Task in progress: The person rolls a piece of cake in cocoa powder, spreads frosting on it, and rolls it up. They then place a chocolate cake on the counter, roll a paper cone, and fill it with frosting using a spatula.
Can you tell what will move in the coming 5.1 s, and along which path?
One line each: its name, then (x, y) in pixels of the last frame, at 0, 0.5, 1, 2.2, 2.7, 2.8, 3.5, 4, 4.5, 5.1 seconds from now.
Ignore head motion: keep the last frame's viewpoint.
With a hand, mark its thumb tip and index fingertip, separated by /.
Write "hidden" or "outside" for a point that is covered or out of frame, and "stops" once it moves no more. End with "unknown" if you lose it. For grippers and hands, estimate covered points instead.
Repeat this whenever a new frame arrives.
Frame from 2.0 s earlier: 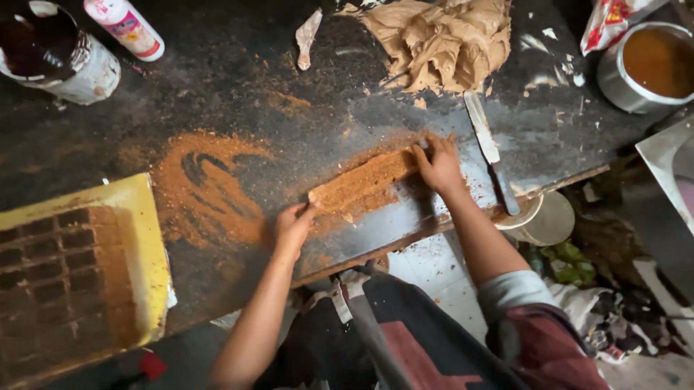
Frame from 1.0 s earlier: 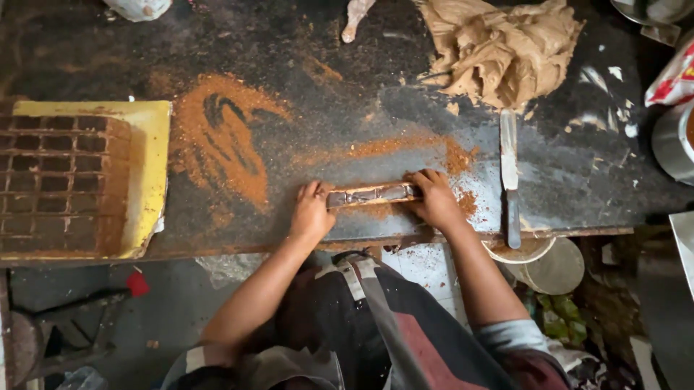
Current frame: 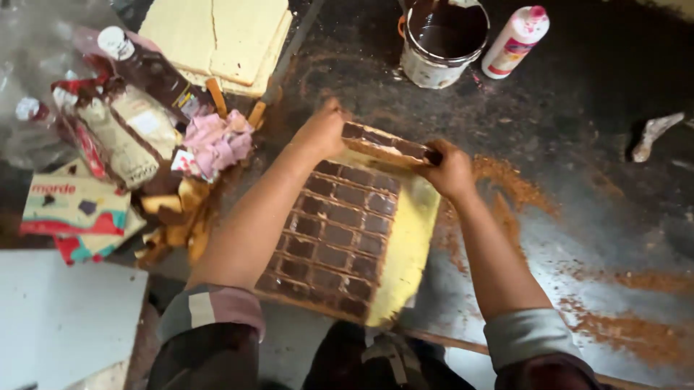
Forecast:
chocolate-topped cake strip: (388, 148) (356, 167) (364, 166) stops
left hand: (339, 141)/(348, 120) (319, 146)/(321, 150) (305, 134)/(307, 118) (246, 249)/(262, 218) (284, 329)/(254, 269) (281, 316)/(247, 264) (261, 257)/(266, 218) (271, 231)/(281, 199) (274, 202)/(289, 171) (283, 157)/(301, 134)
right hand: (417, 167)/(426, 146) (381, 160)/(382, 152) (405, 151)/(409, 138) (397, 273)/(409, 249) (352, 345)/(405, 306) (353, 337)/(407, 303) (396, 293)/(418, 267) (431, 266)/(444, 240) (443, 230)/(451, 204) (445, 182)/(450, 160)

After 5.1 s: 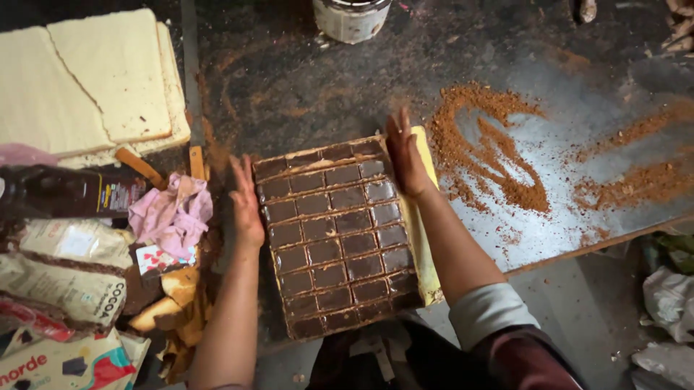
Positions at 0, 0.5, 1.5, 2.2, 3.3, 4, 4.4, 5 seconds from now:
pile of cocoa crumbs: (485, 143) (485, 143) (485, 143) (517, 119) (509, 131) (473, 118) (474, 106) (492, 93)
left hand: (231, 192)/(234, 153) (229, 209)/(214, 166) (539, 179)/(513, 159) (556, 172)/(525, 146) (543, 181)/(499, 155) (537, 175)/(496, 153) (515, 167)/(497, 143) (487, 106)/(462, 97)
right hand: (410, 134)/(400, 105) (531, 197)/(561, 178) outside outside (618, 132)/(632, 99) (595, 191)/(610, 153) (503, 132)/(486, 112) (569, 131)/(525, 108)

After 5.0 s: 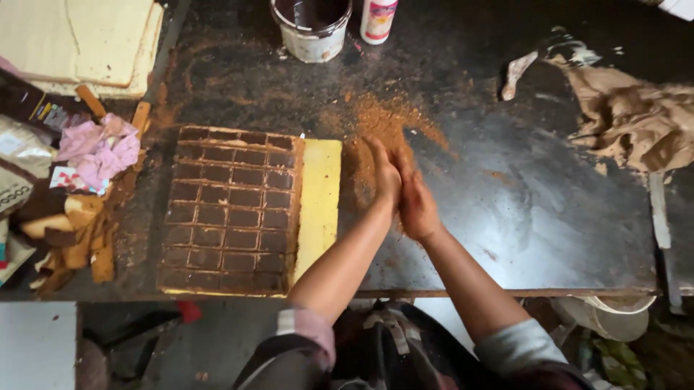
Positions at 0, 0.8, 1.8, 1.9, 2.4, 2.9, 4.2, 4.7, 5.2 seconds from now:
black-handled palette knife: (663, 238) (663, 238) (663, 238) (663, 238) (663, 238) (663, 238) (658, 234) (523, 248) (444, 189)
left hand: (375, 140)/(370, 133) (395, 146)/(375, 131) (412, 162)/(417, 148) (404, 159)/(414, 145) (390, 135)/(406, 133) (380, 148)/(389, 146) (536, 247)/(538, 215) (515, 227)/(511, 201) (420, 261)/(403, 237)
right hand: (417, 171)/(398, 148) (427, 160)/(386, 152) (442, 157)/(420, 135) (435, 161)/(418, 135) (430, 169)/(417, 147) (389, 183)/(388, 159) (675, 289)/(691, 267) (569, 292)/(571, 270) (465, 226)/(468, 216)

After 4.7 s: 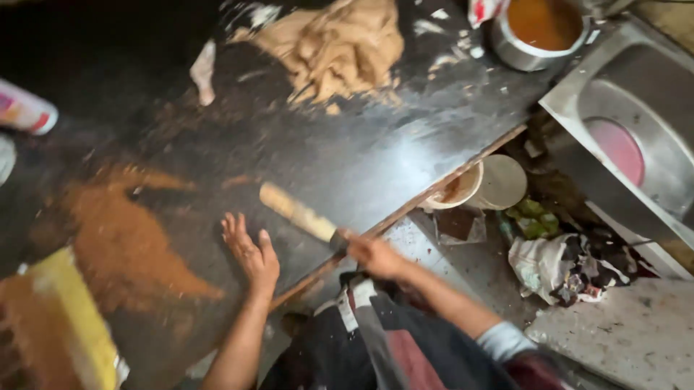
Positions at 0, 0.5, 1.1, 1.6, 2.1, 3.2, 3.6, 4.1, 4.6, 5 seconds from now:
black-handled palette knife: (320, 226) (208, 236) (214, 253) outside (572, 278) outside outside outside outside outside
left hand: (265, 233)/(242, 216) (206, 321)/(182, 309) (281, 270)/(291, 253) (553, 369)/(550, 369) (481, 259)/(489, 258) outside (603, 246)/(587, 258) (671, 334)/(647, 319) (679, 338)/(658, 317) (691, 341)/(660, 320)
right hand: (366, 242)/(359, 222) (260, 244)/(262, 231) (293, 263)/(295, 235) outside outside outside (625, 319)/(624, 311) (686, 349)/outside outside outside

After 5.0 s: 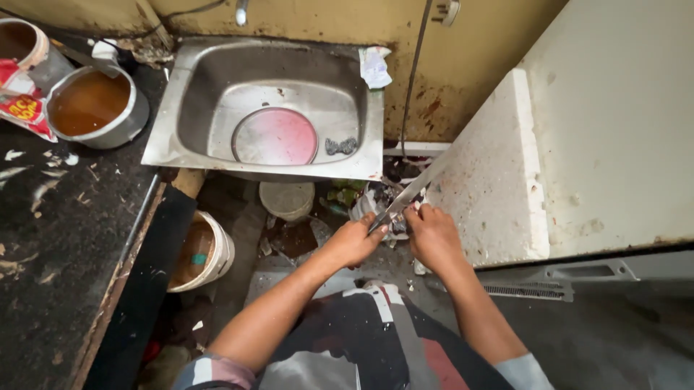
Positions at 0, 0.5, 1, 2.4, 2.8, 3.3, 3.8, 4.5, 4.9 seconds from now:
black-handled palette knife: (403, 198) (405, 221) (405, 215) (432, 170) (443, 183) (439, 189) (466, 181) (468, 183) (437, 233)
left hand: (385, 226)/(374, 220) (394, 239)/(385, 226) (383, 230)/(380, 248) (427, 194)/(420, 199) (427, 206)/(414, 205) (428, 211)/(415, 208) (431, 202)/(416, 193) (455, 228)/(452, 222) (390, 286)/(389, 258)
right hand: (410, 231)/(403, 210) (411, 223)/(419, 168) (423, 207)/(485, 179) (502, 219)/(486, 171) (496, 203)/(474, 161) (514, 204)/(497, 157) (521, 166)/(472, 141) (479, 207)/(480, 211) (499, 198)/(500, 200)

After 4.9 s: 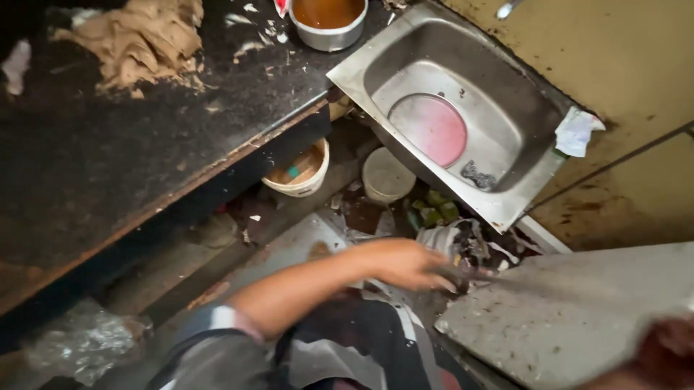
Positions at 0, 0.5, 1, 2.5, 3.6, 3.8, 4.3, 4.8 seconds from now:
black-handled palette knife: (510, 283) (341, 210) (188, 227) (46, 208) stops
small translucent plastic spatula: (15, 67) (15, 67) (15, 67) (15, 67) (186, 157) (221, 176) (242, 106) (228, 91)
left hand: (444, 287)/(454, 268) (297, 259)/(305, 253) (134, 301)/(148, 281) outside (35, 186)/(33, 174) (104, 191)/(109, 182) (155, 103)/(159, 104) (150, 80)/(153, 76)
right hand: (566, 308)/(564, 311) (322, 226)/(325, 227) (180, 224)/(174, 204) outside (28, 124)/(38, 118) (62, 115)/(67, 118) (132, 28)/(120, 27) outside

